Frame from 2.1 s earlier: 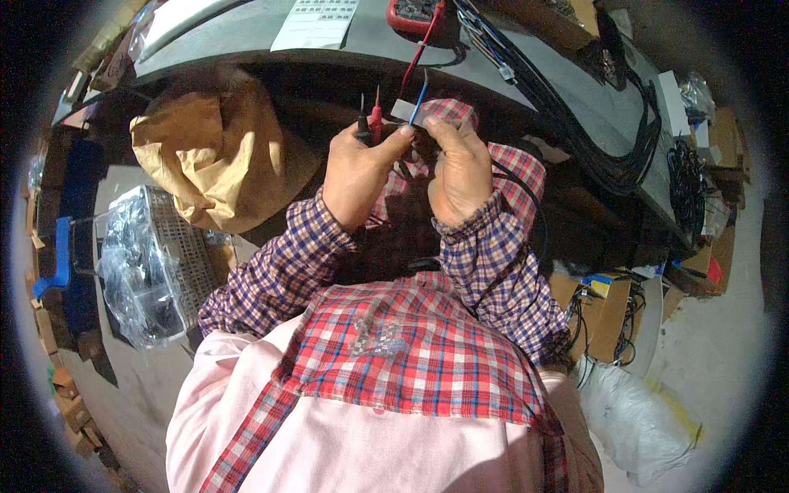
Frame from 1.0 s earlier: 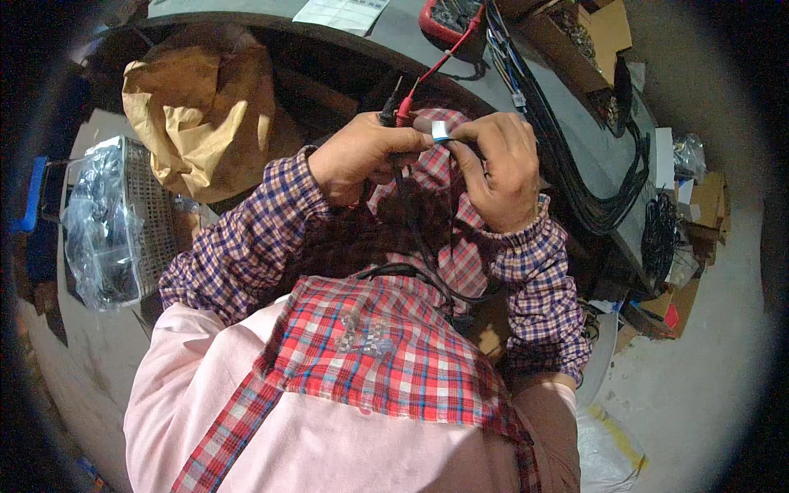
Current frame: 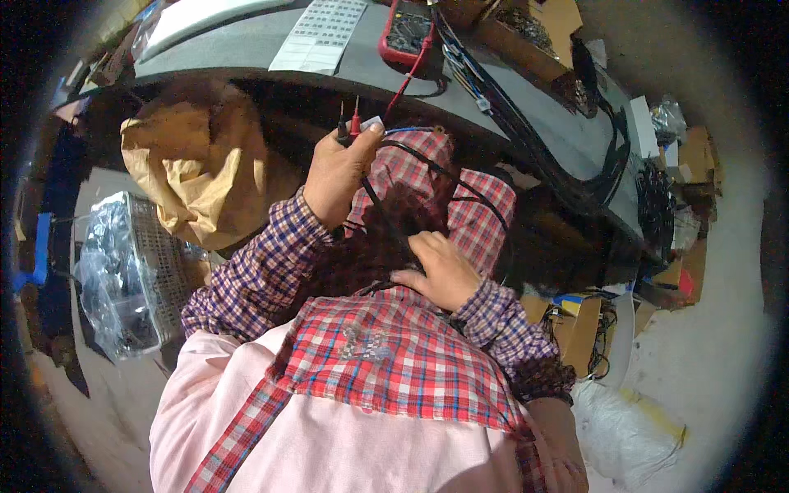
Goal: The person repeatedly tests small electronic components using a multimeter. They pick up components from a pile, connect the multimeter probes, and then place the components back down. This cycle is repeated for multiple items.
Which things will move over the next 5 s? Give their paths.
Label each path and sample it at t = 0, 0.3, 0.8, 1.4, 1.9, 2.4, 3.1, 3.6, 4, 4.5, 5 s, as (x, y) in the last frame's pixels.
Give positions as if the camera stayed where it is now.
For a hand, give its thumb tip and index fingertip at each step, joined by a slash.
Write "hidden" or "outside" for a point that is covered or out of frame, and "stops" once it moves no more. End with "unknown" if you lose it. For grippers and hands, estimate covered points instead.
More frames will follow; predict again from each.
red multimeter probe: (355, 124) (337, 118) (399, 117) (314, 98) (314, 92) (355, 95) (503, 1) (345, 71) (290, 158) (256, 152) (190, 142)
black multimeter probe: (343, 131) (328, 128) (387, 128) (302, 113) (300, 107) (340, 112) (494, 13) (337, 96) (278, 175) hidden hidden
black cable with plug and ring terminals: (387, 224) (378, 212) (420, 209) (600, 350) hidden hidden hidden hidden hidden hidden hidden
black cable with plug and ring terminals: hidden hidden hidden hidden hidden hidden (566, 133) (559, 154) (508, 271) (449, 265) (402, 296)
small white adhesive label: (372, 124) (367, 121) (421, 126) hidden hidden hidden hidden hidden hidden hidden hidden
left hand: (376, 128)/(373, 147) (359, 122)/(362, 137) (420, 134)/(415, 137) (331, 108)/(334, 102) (321, 102)/(328, 98) (368, 108)/(375, 108) (537, 13)/(538, 24) (383, 90)/(382, 94) (310, 177)/(311, 183) unknown
right hand: (401, 271)/(411, 248) (399, 249)/(413, 206) (429, 241)/(440, 221) (585, 369)/(601, 367) (618, 247)/(625, 239) (516, 115)/(526, 112) (563, 156)/(573, 150) (660, 146)/(655, 140) (704, 217)/(693, 221) (511, 196)/(511, 176) (363, 222)/(372, 213)

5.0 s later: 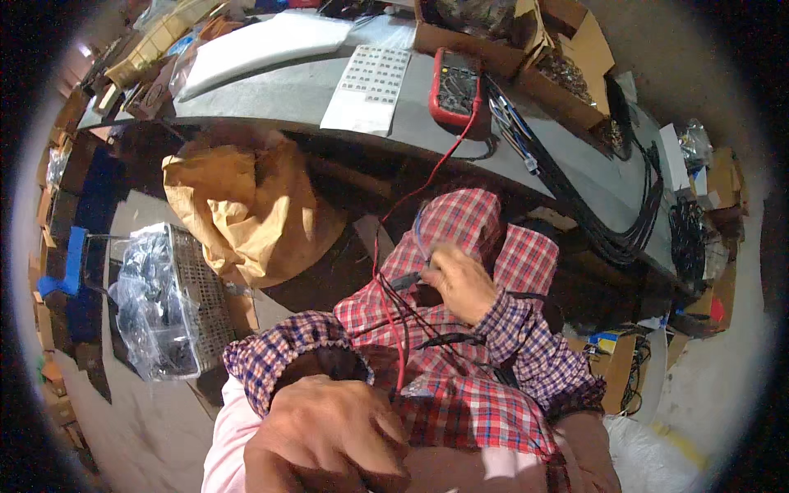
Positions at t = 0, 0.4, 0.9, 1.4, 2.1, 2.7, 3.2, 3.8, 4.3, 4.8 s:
red multimeter probe: (303, 231) (235, 249) (310, 117) (349, 191) hidden hidden hidden (372, 136) (402, 170) (422, 193)
black multimeter probe: hidden hidden (303, 122) (340, 203) (350, 158) (299, 111) (349, 150) (361, 157) (392, 185) (413, 205)
white sheet of printed labels: (366, 90) (366, 90) (366, 97) (393, 157) (389, 140) (344, 93) (395, 126) (408, 128) (360, 85) (382, 118)
black cable with plug and ring terminals: (456, 336) (485, 300) (486, 307) (476, 305) stops
small white adhesive label: hidden hidden hidden hidden hidden hidden (422, 150) (427, 155) (512, 194) (438, 181)
left hand: outside (296, 251)/(334, 224) (339, 123)/(319, 123) (373, 200)/(371, 207) (398, 160)/(395, 149) (354, 103)/(349, 96) (402, 154)/(398, 140) (417, 160)/(413, 150) (321, 62)/(288, 36) (433, 216)/(431, 221)
right hand: (426, 274)/(434, 265) (469, 253)/(475, 252) (484, 235)/(472, 217) (431, 182)/(430, 177) (435, 184)/(426, 165) (438, 223)/(425, 211) (433, 163)/(438, 150) (437, 161)/(431, 163) (512, 194)/(504, 198) (453, 183)/(448, 188)

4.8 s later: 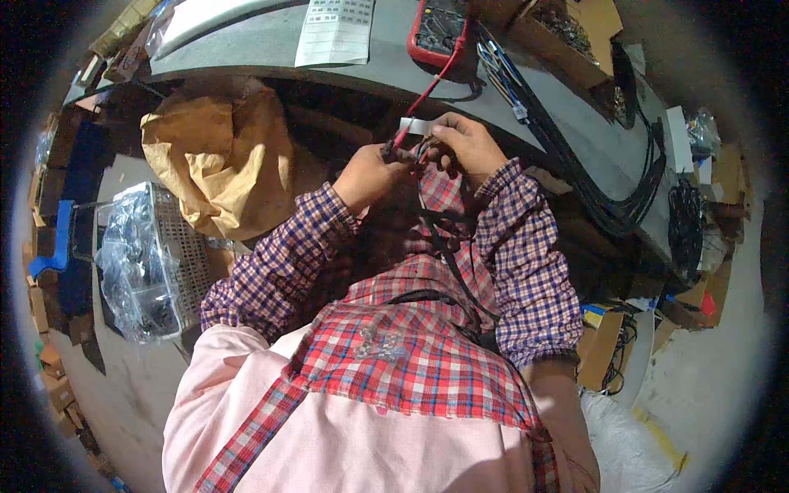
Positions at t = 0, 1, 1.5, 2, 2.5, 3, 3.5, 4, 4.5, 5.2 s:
red multimeter probe: (399, 138) (392, 152) (405, 145) (408, 146) (423, 133) (424, 135) (424, 134) (412, 127) (392, 123) (398, 158)
black multimeter probe: (388, 150) (378, 160) (393, 151) (396, 152) (410, 140) (410, 142) (409, 142) (401, 138) (382, 132) (382, 171)
black cable with plug and ring terminals: (450, 259) (446, 246) (451, 216) (452, 220) (457, 239) (459, 244) (461, 243) (462, 236) (447, 231) (450, 238)
small white adhesive label: (417, 126) (512, 141) (433, 147) (436, 151) (457, 158) (443, 150) (442, 148) (436, 136) (412, 134) hidden
left hand: (410, 163)/(409, 168) (414, 173)/(410, 180) (431, 160)/(430, 167) (435, 162)/(433, 167) (442, 154)/(444, 167) (441, 160)/(444, 164) (442, 157)/(442, 160) (441, 138)/(436, 144) (410, 137)/(412, 142) (416, 180)/(411, 184)
right hand: (433, 128)/(428, 134) (514, 156)/(503, 155) (449, 154)/(448, 160) (457, 158)/(451, 154) (479, 173)/(472, 156) (464, 148)/(467, 141) (459, 149)/(462, 141) (489, 138)/(500, 112) (441, 204)/(437, 182) (468, 156)/(467, 123)

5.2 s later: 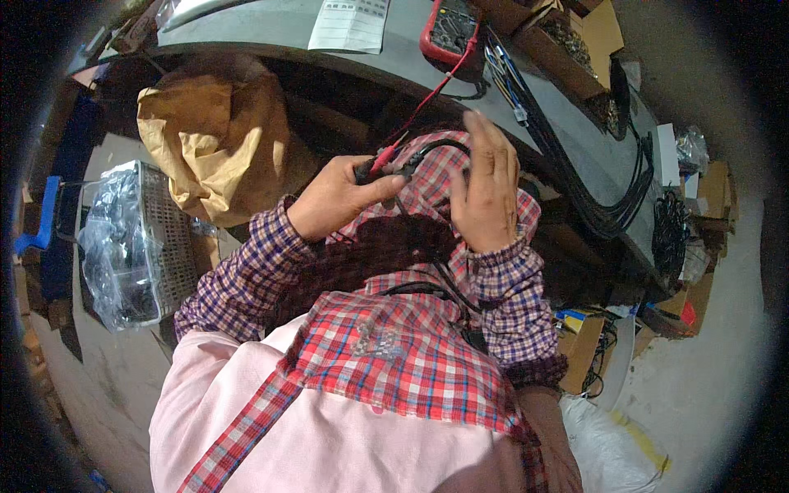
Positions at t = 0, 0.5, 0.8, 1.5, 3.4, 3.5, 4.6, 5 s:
red multimeter probe: (383, 158) (398, 132) (468, 139) (459, 137) (441, 151) (441, 148) (362, 102) (355, 78)
black multimeter probe: (365, 170) (376, 149) (430, 179) (454, 181) (423, 173) (422, 169) (344, 159) (366, 153)
black cable with plug and ring terminals: (432, 253) (440, 251) (440, 260) (443, 266) (441, 261) (440, 262) (429, 258) (438, 246)
small white adhesive label: hidden hidden hidden hidden hidden hidden (380, 164) (396, 140)
left hand: (400, 183)/(396, 186) (388, 150)/(407, 89) (403, 157)/(473, 119) (432, 157)/(492, 125) (420, 153)/(434, 141) (421, 150)/(434, 139) (383, 166)/(381, 177) (404, 158)/(404, 165)
right hand: (460, 161)/(463, 125) (509, 166)/(504, 154) (511, 182)/(505, 155) (499, 179)/(488, 156) (494, 178)/(500, 161) (491, 176)/(500, 160) (411, 143)/(423, 158) (403, 131)/(398, 140)

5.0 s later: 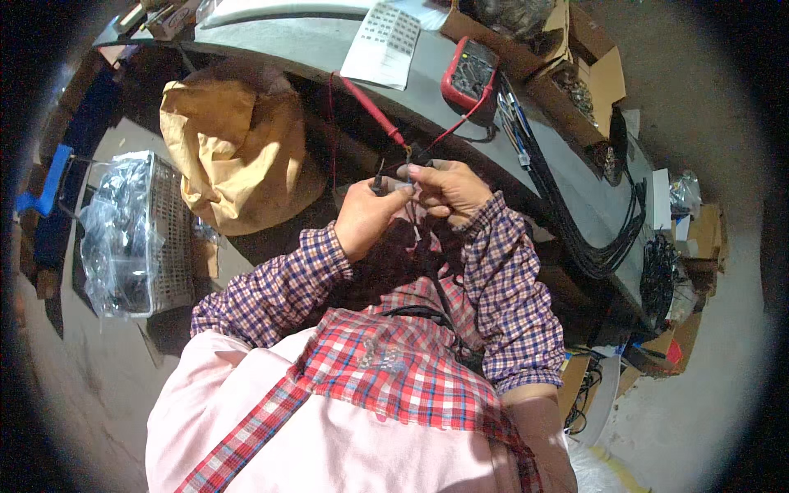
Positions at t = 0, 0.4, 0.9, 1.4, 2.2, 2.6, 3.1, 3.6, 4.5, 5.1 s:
red multimeter probe: (376, 113) (389, 107) (381, 111) (362, 118) (350, 118) (349, 125) (300, 95) (281, 104) (317, 104) (326, 120)
black multimeter probe: (377, 182) (374, 152) (381, 161) (367, 167) (355, 173) (305, 185) (277, 112) (281, 117) (291, 127) (310, 137)
black cable with plug and ring terminals: (434, 274) (435, 277) (434, 281) (440, 296) (441, 301) (432, 297) (429, 290) (565, 362) hidden hidden
small white adhesive label: (406, 174) (415, 189) (411, 191) (398, 202) (391, 206) (390, 198) (391, 205) hidden hidden hidden
left hand: (411, 191)/(410, 198) (377, 159)/(365, 148) (384, 166)/(372, 155) (365, 171)/(358, 161) (358, 177)/(349, 168) (324, 167)/(336, 127) (284, 113)/(294, 94) (276, 121)/(287, 105) (316, 116)/(323, 99) (339, 124)/(348, 121)
right hand: (413, 166)/(407, 174) (416, 167)/(417, 176) (413, 170)/(414, 180) (398, 178)/(396, 185) (388, 184)/(385, 190) (391, 177)/(392, 178) (401, 189)/(413, 173) (531, 289)/(540, 276) (597, 261)/(608, 243) (545, 116)/(547, 119)

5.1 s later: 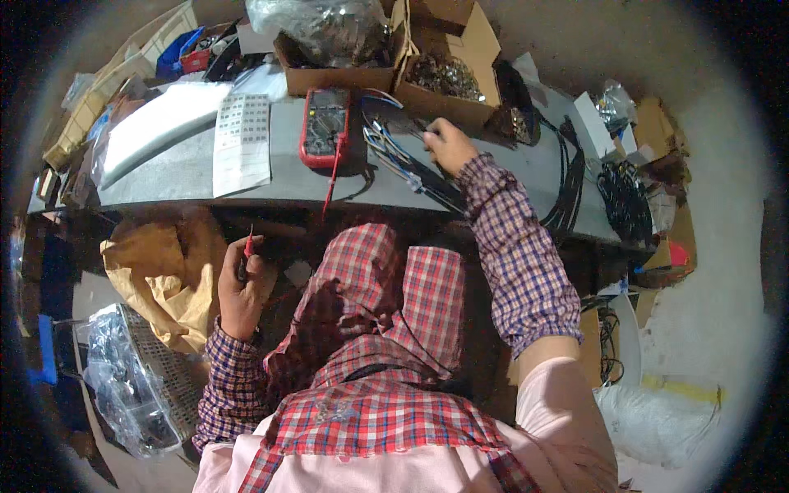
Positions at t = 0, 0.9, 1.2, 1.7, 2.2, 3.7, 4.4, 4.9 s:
red multimeter probe: (248, 248) (201, 246) (270, 310) (310, 330) (208, 138) (197, 135) (219, 127) (229, 177)
black multimeter probe: (243, 267) (204, 263) (261, 321) (299, 333) (205, 149) (194, 148) (213, 149) (225, 196)
white sheet of printed labels: (242, 143) (242, 143) (242, 143) (242, 143) (238, 141) (229, 148) (241, 159) (207, 185)
black cable with plug and ring terminals: (425, 133) (472, 202) (435, 332) (416, 375) (364, 358) stops
small white adhesive label: hidden hidden hidden hidden hidden hidden (273, 129) (296, 164)
left hand: (258, 249)/(264, 238) (222, 238)/(232, 240) (284, 324)/(283, 324) (311, 343)/(300, 338) (222, 153)/(206, 161) (221, 144)/(227, 147) (229, 144)/(233, 143) (246, 188)/(245, 188)
right hand: (428, 137)/(433, 136) (587, 170)/(585, 160) (629, 205)/(625, 200) (543, 183)/(537, 176) (352, 275)/(340, 262) (270, 127)/(274, 125) (274, 117)/(281, 117) (312, 164)/(307, 165)

